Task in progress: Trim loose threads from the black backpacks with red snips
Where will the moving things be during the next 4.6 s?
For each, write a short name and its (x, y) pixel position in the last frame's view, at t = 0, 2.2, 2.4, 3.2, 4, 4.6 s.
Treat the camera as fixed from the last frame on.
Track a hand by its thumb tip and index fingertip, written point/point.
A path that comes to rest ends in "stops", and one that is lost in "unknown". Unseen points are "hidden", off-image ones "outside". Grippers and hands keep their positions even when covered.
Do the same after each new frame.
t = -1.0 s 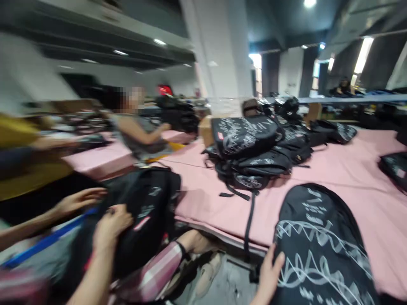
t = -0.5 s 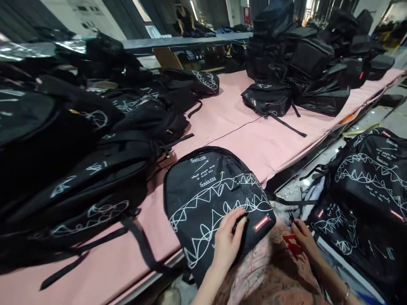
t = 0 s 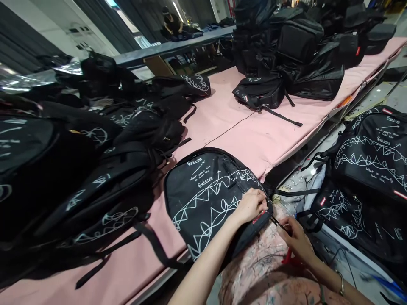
red thread snips: (285, 238) (281, 225) (279, 229) (272, 248) (271, 248) (280, 222)
left hand: (268, 206)/(266, 209) (278, 239)/(280, 235) (244, 226)/(247, 228) (245, 222)/(249, 227) (245, 223)/(249, 229) (248, 236)/(252, 243)
right hand: (280, 228)/(281, 230) (280, 211)/(276, 210) unknown

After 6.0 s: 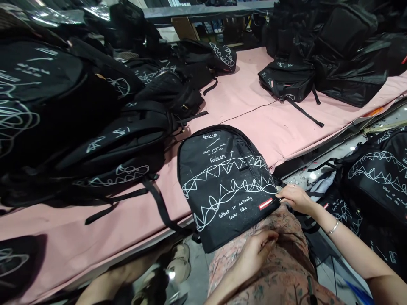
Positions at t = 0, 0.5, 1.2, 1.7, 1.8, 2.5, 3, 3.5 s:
red thread snips: (284, 201) (276, 203) (290, 195) (292, 195) (291, 195) (290, 195) (280, 198) (276, 201)
left hand: (275, 243)/(281, 240) (274, 243)/(281, 240) (274, 242)/(280, 241) (274, 238)/(278, 241) (274, 238)/(278, 241) (271, 236)/(276, 241) (270, 236)/(275, 238) (268, 236)/(273, 238)
right hand: (280, 201)/(276, 199) (274, 202)/(270, 202) (282, 196)/(279, 192) (283, 196)/(281, 194) (282, 195)/(281, 195) (281, 196)/(279, 195) (273, 201)/(271, 199) (270, 202)/(268, 201)

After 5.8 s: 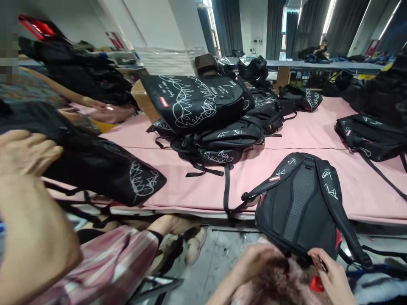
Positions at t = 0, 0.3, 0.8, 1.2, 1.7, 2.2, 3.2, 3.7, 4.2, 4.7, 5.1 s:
black backpack with white scribbles: (300, 206) (300, 206) (306, 211) (309, 213) (309, 215) (310, 214) (311, 214) (311, 214) (311, 216) (310, 217) (312, 219)
red thread snips: (319, 275) (321, 279) (316, 258) (294, 237) (295, 237) (299, 240) (299, 242) (300, 242) (292, 228) (292, 225) (284, 233)
left hand: (273, 252)/(273, 254) (243, 193)/(243, 192) (265, 222)/(265, 210) (276, 236)/(275, 223) (277, 237)/(275, 224) (278, 238)/(276, 225) (279, 239)/(276, 225) (278, 239)/(275, 226) (275, 238)/(266, 220) (267, 227)/(267, 222) (269, 230)/(269, 230)
right hand: (316, 265)/(307, 255) (314, 272)/(313, 264) (315, 256)/(311, 246) (295, 236)/(289, 233) (296, 234)/(292, 236) (300, 241)/(295, 238) (300, 242)/(295, 242) (303, 241)/(298, 243) (279, 215)/(281, 215) (292, 220)/(290, 216) (287, 233)/(282, 228)

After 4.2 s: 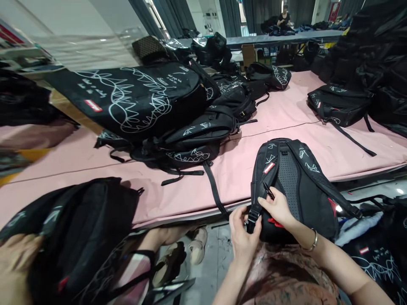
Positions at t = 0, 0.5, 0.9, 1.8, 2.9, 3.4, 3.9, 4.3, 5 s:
red thread snips: (272, 206) (273, 203) (267, 212) (263, 211) (266, 212) (272, 214) (274, 217) (290, 224) (288, 222)
left hand: (258, 219)/(247, 206) (248, 212)/(249, 207) (252, 214)/(253, 213) (252, 214)/(255, 212) (250, 216)/(249, 213) (244, 250)/(240, 228) (212, 223)/(220, 224) (269, 223)/(275, 226) (276, 224)/(279, 233)
right hand: (258, 198)/(261, 197) (272, 199)/(270, 196) (270, 211)/(265, 208) (267, 209)/(261, 207) (270, 212)/(265, 212) (260, 206)/(265, 212) (269, 215)/(271, 212) (290, 225)/(283, 216) (286, 223)/(280, 221)

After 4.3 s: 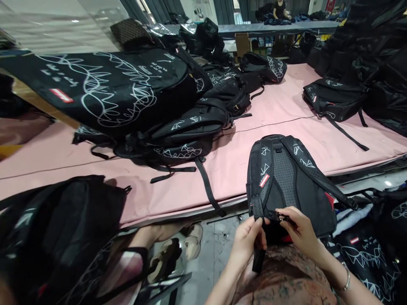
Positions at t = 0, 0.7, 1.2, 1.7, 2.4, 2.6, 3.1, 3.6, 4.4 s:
red thread snips: (284, 220) (282, 219) (291, 215) (288, 213) (283, 219) (281, 224) (281, 212) (267, 209) (259, 225)
left hand: (263, 220)/(269, 223) (270, 221)/(272, 229) (278, 231)/(282, 233) (265, 223)/(266, 219) (266, 225)/(267, 223) (261, 230)/(262, 228) (234, 218)/(232, 211) (257, 223)/(249, 220) (237, 199)/(237, 195)
right hand: (284, 222)/(277, 213) (280, 219)/(274, 218) (278, 210)/(283, 213) (289, 215)/(284, 209) (285, 218)/(279, 218) (281, 223)/(275, 223) (276, 213)/(274, 208) (258, 199)/(257, 208) (253, 213)/(249, 215)

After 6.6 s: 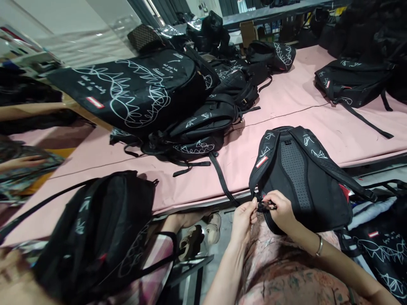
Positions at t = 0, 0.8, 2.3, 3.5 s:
red thread snips: (270, 206) (270, 215) (271, 201) (273, 200)
left hand: (259, 200)/(258, 210) (259, 197)/(258, 207) (255, 200)/(255, 207) (257, 200)/(260, 202)
right hand: (270, 204)/(263, 203) (269, 207)/(260, 205) (274, 200)/(271, 199) (276, 199)/(273, 199)

